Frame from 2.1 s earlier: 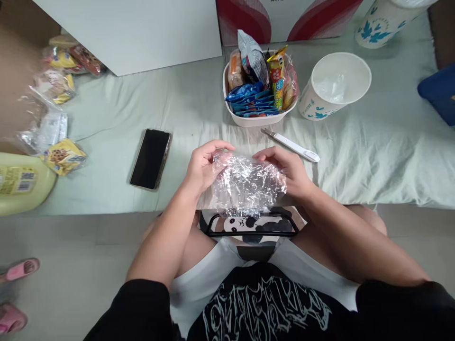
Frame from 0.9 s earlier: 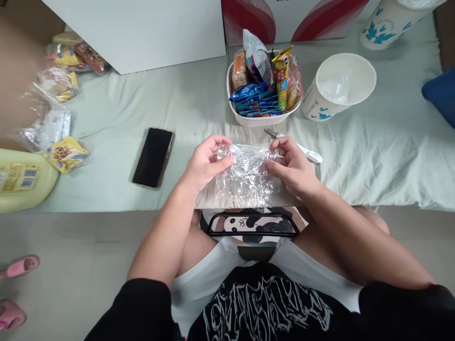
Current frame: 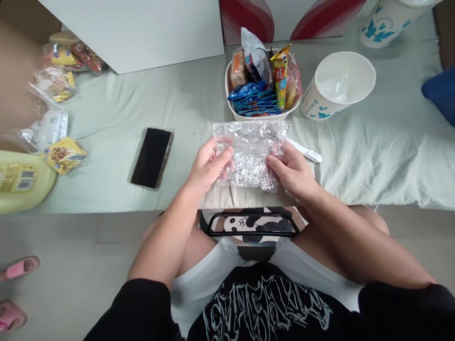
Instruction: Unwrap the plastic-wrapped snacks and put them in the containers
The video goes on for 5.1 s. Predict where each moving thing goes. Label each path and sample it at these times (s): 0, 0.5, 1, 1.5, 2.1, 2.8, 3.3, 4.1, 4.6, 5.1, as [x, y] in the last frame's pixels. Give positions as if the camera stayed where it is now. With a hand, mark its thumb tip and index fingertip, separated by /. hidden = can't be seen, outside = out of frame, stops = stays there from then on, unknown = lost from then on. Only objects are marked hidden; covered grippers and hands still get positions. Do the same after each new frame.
clear plastic wrap sheet: [250, 154] [254, 166] [251, 172] [263, 176] [259, 157] [286, 148] [327, 84] hidden hidden hidden
black smartphone: [151, 157] [151, 157] [151, 157] [151, 157] [151, 157] [151, 157] [151, 157] [154, 153] [181, 138] [178, 143]
left hand: [237, 148]/[234, 147] [224, 147]/[227, 158] [235, 164]/[230, 137] [253, 182]/[253, 147] [254, 170]/[253, 161] [257, 155]/[241, 136] [251, 148]/[244, 137] [173, 149]/[151, 128] [200, 142]/[182, 109] [248, 133]/[241, 106]
right hand: [261, 156]/[267, 155] [287, 143]/[275, 164] [283, 144]/[280, 144] [260, 171]/[263, 173] [262, 167]/[260, 171] [281, 157]/[295, 160] [332, 92]/[342, 87] [282, 169]/[282, 180] [273, 175]/[272, 183] [282, 111]/[285, 114]

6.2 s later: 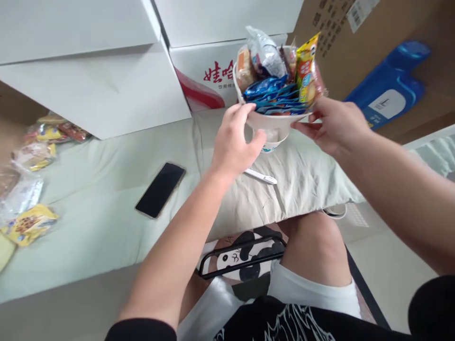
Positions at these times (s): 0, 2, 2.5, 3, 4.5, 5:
white tub of snacks: [277, 90] hidden [289, 73] stops
pink plastic bowl: hidden hidden hidden outside outside [2, 153]
bunch of plastic-wrapped snacks: hidden hidden hidden outside hidden [94, 178]
left hand: [261, 130]/[259, 107] [270, 91]/[267, 112] [223, 110]/[237, 127] [88, 191]/[101, 198] [39, 232]/[58, 236] [88, 217]/[90, 223]

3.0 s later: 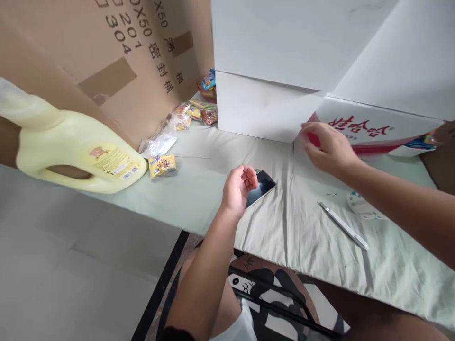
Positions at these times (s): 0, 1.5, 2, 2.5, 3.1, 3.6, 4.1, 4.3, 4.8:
black smartphone: [257, 188] [257, 188] [257, 188] [257, 188] [263, 186] [263, 182] [263, 182] [264, 179] [256, 183]
pink plastic bowl: [208, 90] [164, 83] [199, 114] [251, 133] [312, 156] stops
white utility knife: [344, 226] [344, 226] [344, 226] [344, 226] [344, 226] [344, 226] [344, 226] [344, 226] [336, 213]
bunch of plastic-wrapped snacks: [208, 81] hidden [213, 151] [219, 138] stops
left hand: [244, 164]/[253, 174] [190, 172]/[195, 181] [213, 179]/[213, 183] [249, 182]/[246, 178] [265, 198]/[257, 178] [282, 198]/[282, 178] [289, 188]/[285, 177] [266, 176]/[264, 168] [223, 160]/[220, 157]
right hand: [305, 145]/[297, 136] [171, 89]/[165, 83] [215, 90]/[219, 100] unknown

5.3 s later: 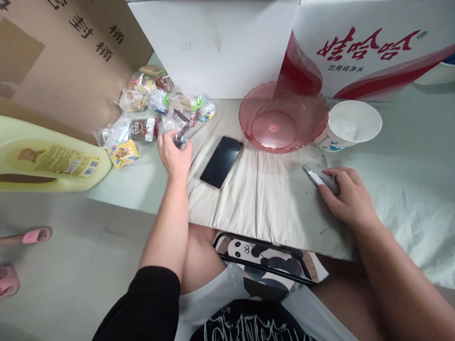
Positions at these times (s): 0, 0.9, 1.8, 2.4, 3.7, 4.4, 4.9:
white utility knife: [318, 181] [329, 177] [320, 180] [290, 185] [335, 185] stops
dark brown snack packets: [176, 124] [269, 173] [292, 181] [278, 172] [277, 184] [294, 178] [294, 178]
clear plastic wrap sheet: [173, 123] [273, 172] [296, 180] [284, 174] [283, 184] [289, 192] [292, 191]
left hand: [185, 144]/[176, 133] [269, 175]/[266, 189] [296, 190]/[282, 164] [289, 190]/[270, 157] [249, 171]/[247, 164] [253, 192]/[261, 190] [264, 190]/[266, 165]
right hand: [320, 184]/[319, 173] [321, 181]/[320, 181] [299, 183]/[310, 186] [299, 191]/[298, 190] [326, 190]/[316, 191] [311, 205]/[311, 211] [322, 190]/[323, 172]

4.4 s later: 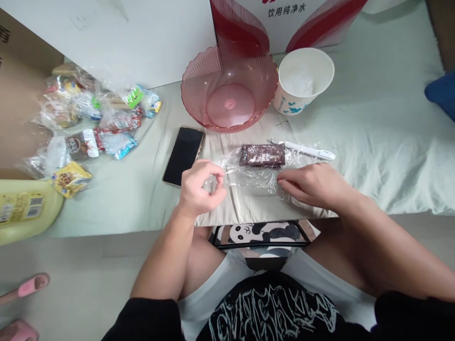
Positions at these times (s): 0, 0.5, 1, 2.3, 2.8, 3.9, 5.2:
dark brown snack packets: [262, 155] [262, 155] [263, 155] [260, 181] [287, 107] [235, 85] [235, 85]
clear plastic wrap sheet: [255, 172] [260, 170] [258, 168] [243, 174] [248, 179] [235, 168] [226, 179]
left hand: [219, 183]/[224, 180] [236, 175]/[229, 149] [228, 169]/[226, 173] [225, 152]/[221, 160] [216, 156]/[214, 164] [223, 163]/[216, 170] [200, 143]/[198, 155]
right hand: [283, 178]/[286, 184] [289, 160]/[288, 141] [296, 148]/[292, 146] [276, 177]/[259, 174] [284, 123]/[280, 99] [257, 108]/[237, 96] [298, 185]/[293, 178]

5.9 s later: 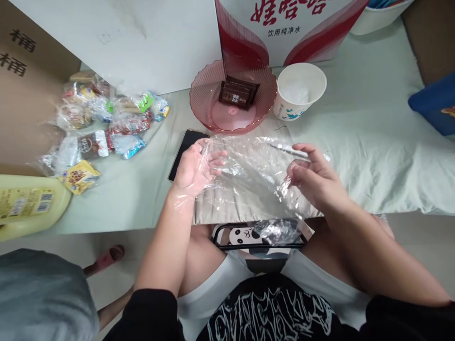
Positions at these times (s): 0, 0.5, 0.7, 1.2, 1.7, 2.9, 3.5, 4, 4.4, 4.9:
clear plastic wrap sheet: [249, 180] [253, 172] [254, 174] [256, 171] [290, 234] [266, 196] [263, 171] [262, 177] [259, 172] [261, 186]
left hand: [208, 142]/[210, 143] [217, 165]/[209, 147] [217, 169]/[210, 154] [193, 168]/[189, 174] [237, 165]/[228, 173] [241, 167]/[242, 171] [250, 176]/[243, 158] [241, 170]/[240, 169] [242, 171]/[234, 159] [252, 179]/[254, 162]
right hand: [289, 169]/[288, 152] [298, 161]/[301, 148] [297, 169]/[296, 154] [329, 165]/[329, 170] [275, 186]/[262, 180] [280, 173]/[282, 183] [271, 171]/[282, 142] [280, 168]/[279, 170] [276, 176]/[278, 168] [257, 190]/[263, 191]

